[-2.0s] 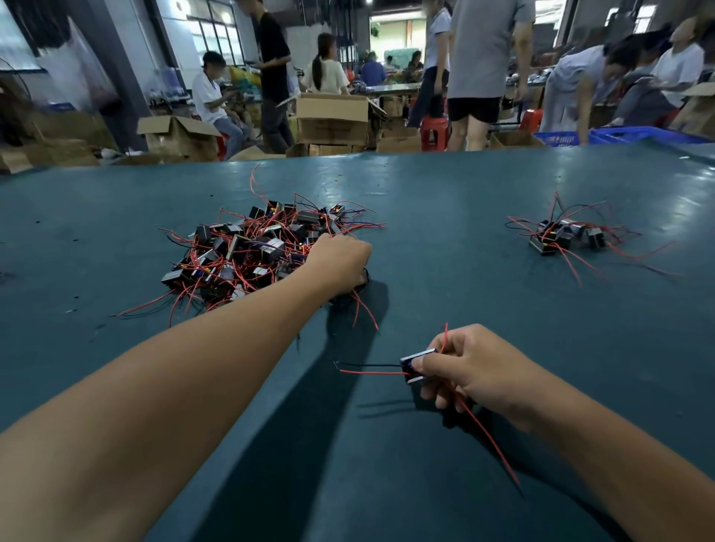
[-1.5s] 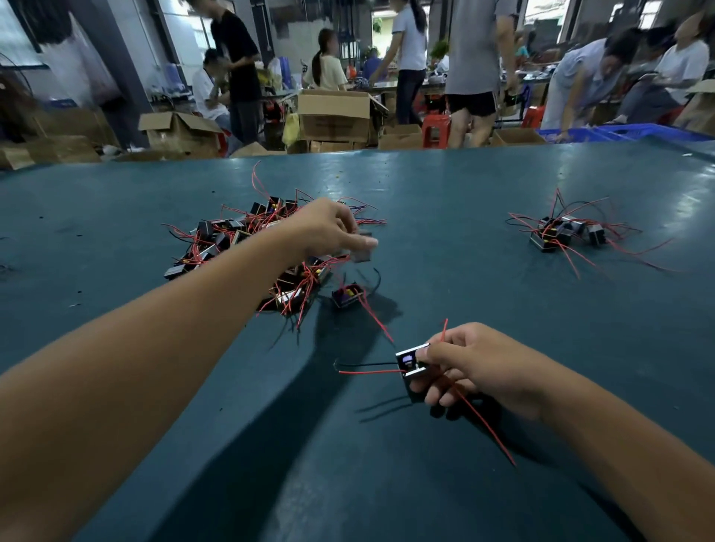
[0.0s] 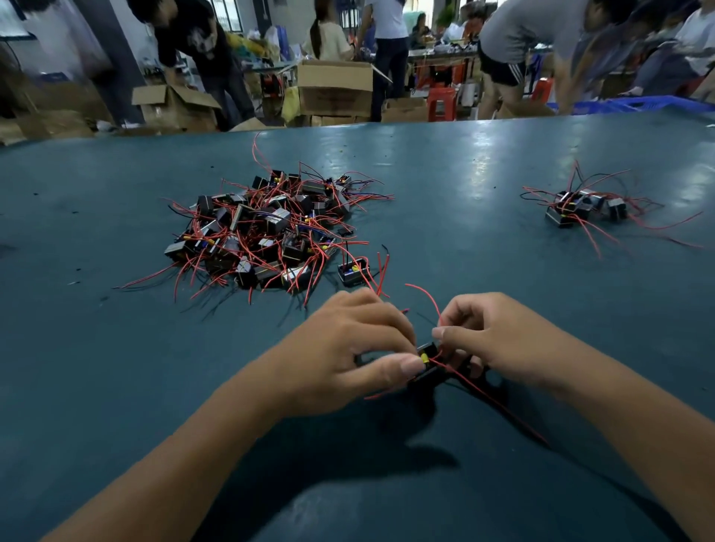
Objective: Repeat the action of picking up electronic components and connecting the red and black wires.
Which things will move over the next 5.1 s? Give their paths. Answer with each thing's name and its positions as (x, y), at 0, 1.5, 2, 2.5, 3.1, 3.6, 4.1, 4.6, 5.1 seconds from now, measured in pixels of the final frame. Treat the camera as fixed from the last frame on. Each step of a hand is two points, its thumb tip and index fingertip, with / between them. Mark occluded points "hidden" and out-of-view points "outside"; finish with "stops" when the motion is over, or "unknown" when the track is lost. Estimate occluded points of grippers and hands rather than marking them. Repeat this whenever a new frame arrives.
black box component with red and black wires: (428, 365) (422, 376) (433, 376) (430, 378) (428, 377) (424, 381) (430, 386) (481, 310) (481, 310)
black box component with red and black wires: hidden hidden hidden hidden (332, 347) (332, 347) (338, 354) (363, 348) (399, 373)
left hand: (418, 355)/(415, 361) (430, 415)/(427, 379) (442, 386)/(428, 388) (416, 375)/(430, 374) (404, 374)/(436, 373) (412, 375)/(434, 370) (329, 364)/(334, 332) (387, 375)/(361, 351) (401, 377)/(384, 365)
right hand: (430, 331)/(441, 339) (447, 343)/(464, 348) (450, 337)/(474, 343) (450, 337)/(474, 344) (463, 328)/(487, 333) (495, 266)/(496, 267) (444, 368)/(404, 359) (487, 298)/(485, 268) (390, 349)/(391, 336)

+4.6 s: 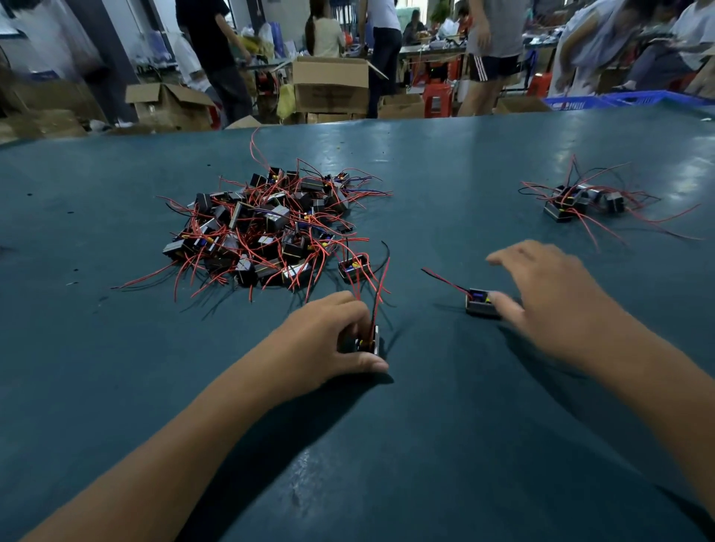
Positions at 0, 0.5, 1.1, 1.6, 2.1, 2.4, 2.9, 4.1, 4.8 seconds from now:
black box component with red and black wires: (366, 342) (403, 366) (412, 372) (411, 374) (394, 365) (391, 360) (388, 371) (366, 363) (375, 385)
left hand: (391, 368)/(364, 344) (405, 370)/(387, 358) (396, 377)/(400, 373) (390, 382)/(413, 375) (397, 373)/(390, 349) (394, 329)/(384, 328) (407, 338)/(401, 339) (372, 373)/(364, 357) (417, 365)/(399, 351)
right hand: (488, 291)/(486, 261) (394, 341)/(394, 329) (421, 322)/(424, 339) (428, 328)/(430, 323) (444, 323)/(446, 321) (444, 319)/(445, 324) (439, 352)/(438, 348) (444, 314)/(444, 313) (445, 312)/(445, 312)

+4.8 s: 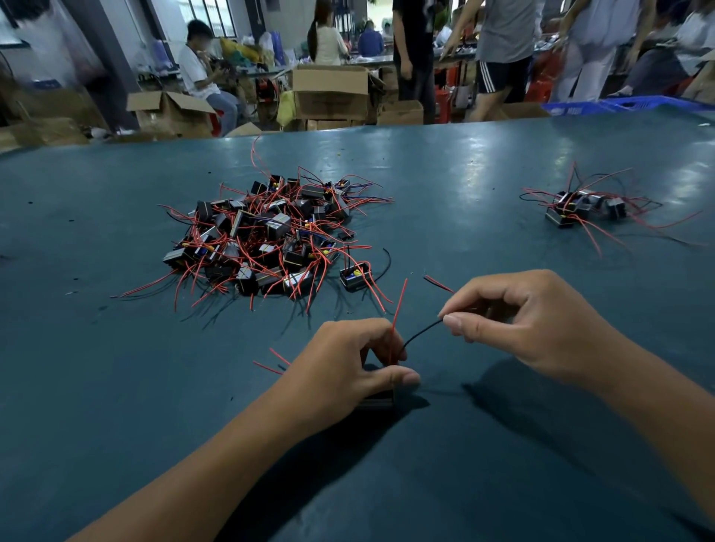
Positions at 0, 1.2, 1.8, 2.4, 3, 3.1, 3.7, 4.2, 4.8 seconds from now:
black box component with red and black wires: (481, 311) (481, 311) (481, 311) (481, 311) (481, 311) (484, 309) (484, 347) (481, 354) (487, 349)
black box component with red and black wires: (377, 396) (367, 389) (366, 391) (365, 396) (363, 403) (359, 400) (341, 379) (333, 379) (331, 377)
left hand: (419, 375)/(400, 361) (404, 330)/(397, 345) (404, 333)/(397, 351) (410, 337)/(401, 352) (416, 350)/(405, 353) (417, 401)/(414, 367) (385, 348)/(373, 326) (367, 322)/(365, 320) (361, 304)/(355, 310)
right hand: (447, 322)/(447, 322) (453, 325)/(454, 329) (453, 318)/(458, 322) (465, 301)/(467, 297) (474, 317)/(478, 278) (473, 320)/(471, 281) (444, 345)/(444, 317) (452, 370)/(458, 359) (457, 349)/(469, 349)

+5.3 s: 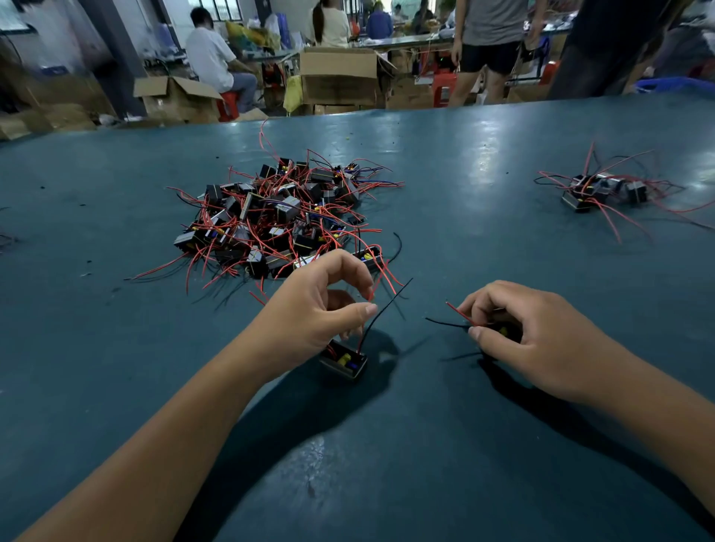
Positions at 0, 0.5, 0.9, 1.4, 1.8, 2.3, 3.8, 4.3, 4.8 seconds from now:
black box component with red and black wires: (505, 331) (503, 332) (504, 331) (503, 339) (506, 341) (508, 329) (508, 329) (496, 308) (508, 311)
black box component with red and black wires: (343, 360) (346, 363) (347, 363) (350, 364) (352, 360) (361, 351) hidden hidden hidden
left hand: (373, 308)/(366, 289) (390, 325)/(390, 309) (392, 330)/(392, 310) (392, 326)/(393, 307) (391, 319)/(391, 299) (364, 299)/(360, 293) (415, 338)/(406, 341) (406, 324)/(400, 328) (404, 323)/(404, 321)
right hand: (471, 330)/(484, 331) (464, 334)/(478, 334) (472, 326)/(479, 329) (515, 284)/(483, 292) (481, 334)/(491, 331) (483, 304)/(485, 296) (500, 275)/(490, 265) (476, 294)/(467, 296) (478, 294)/(466, 288)

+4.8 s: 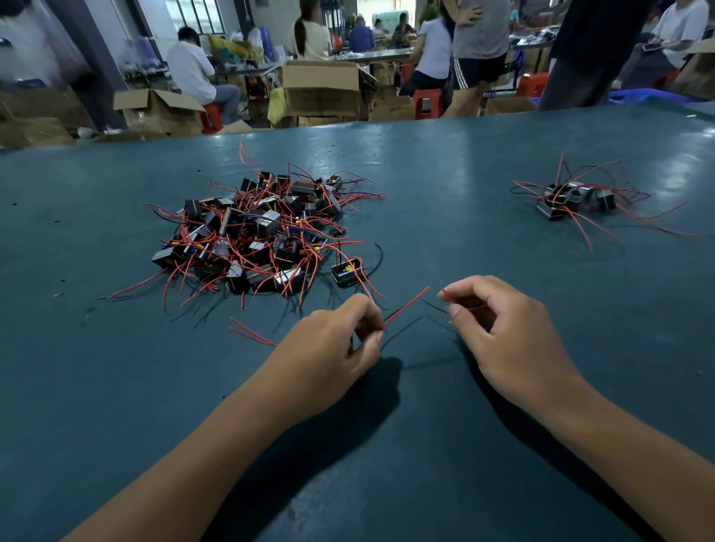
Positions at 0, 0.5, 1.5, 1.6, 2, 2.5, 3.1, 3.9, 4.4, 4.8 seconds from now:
black box component with red and black wires: (480, 321) (460, 331) hidden hidden hidden hidden hidden hidden hidden hidden
left hand: (381, 335)/(381, 334) (395, 319)/(391, 328) (403, 342)/(394, 358) (405, 344)/(398, 356) (402, 329)/(409, 311) (400, 324)/(409, 307) (403, 326)/(413, 313) (424, 301)/(406, 310) (413, 303)/(392, 333) (401, 326)/(407, 315)
right hand: (453, 305)/(440, 299) (429, 315)/(416, 312) (412, 314)/(414, 316) (414, 315)/(417, 317) (419, 313)/(413, 312) (420, 311)/(417, 313) (417, 311)/(418, 315) (418, 321)/(420, 329) (417, 333)/(419, 338) (414, 337)/(414, 343)

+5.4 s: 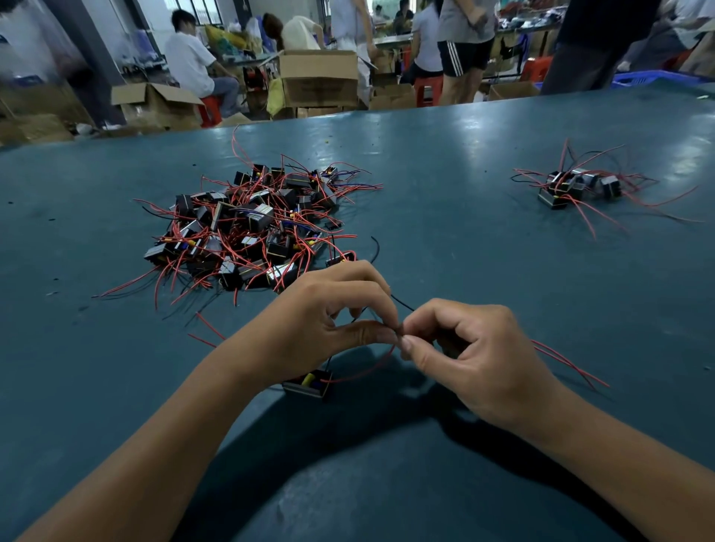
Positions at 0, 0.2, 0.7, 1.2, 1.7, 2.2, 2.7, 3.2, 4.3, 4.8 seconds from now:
black box component with red and black wires: hidden hidden hidden hidden hidden hidden hidden hidden (464, 338) (468, 357)
black box component with red and black wires: (307, 383) (310, 385) (316, 390) (312, 386) (316, 386) (317, 386) (318, 386) (323, 385) hidden (314, 390)
left hand: (394, 332)/(394, 327) (398, 331)/(396, 333) (396, 309)/(391, 329) (395, 330)/(397, 319) (398, 319)/(396, 317) (403, 317)/(396, 333) (387, 315)/(408, 303) (406, 319)/(401, 317) (413, 332)/(408, 337) (385, 304)/(385, 298)
right hand: (402, 340)/(405, 348) (402, 341)/(407, 347) (408, 333)/(411, 341) (407, 339)/(412, 346) (408, 339)/(411, 345) (409, 334)/(415, 344) (417, 331)/(418, 337) (413, 341)/(413, 344) (417, 326)/(425, 337) (426, 311)/(432, 325)

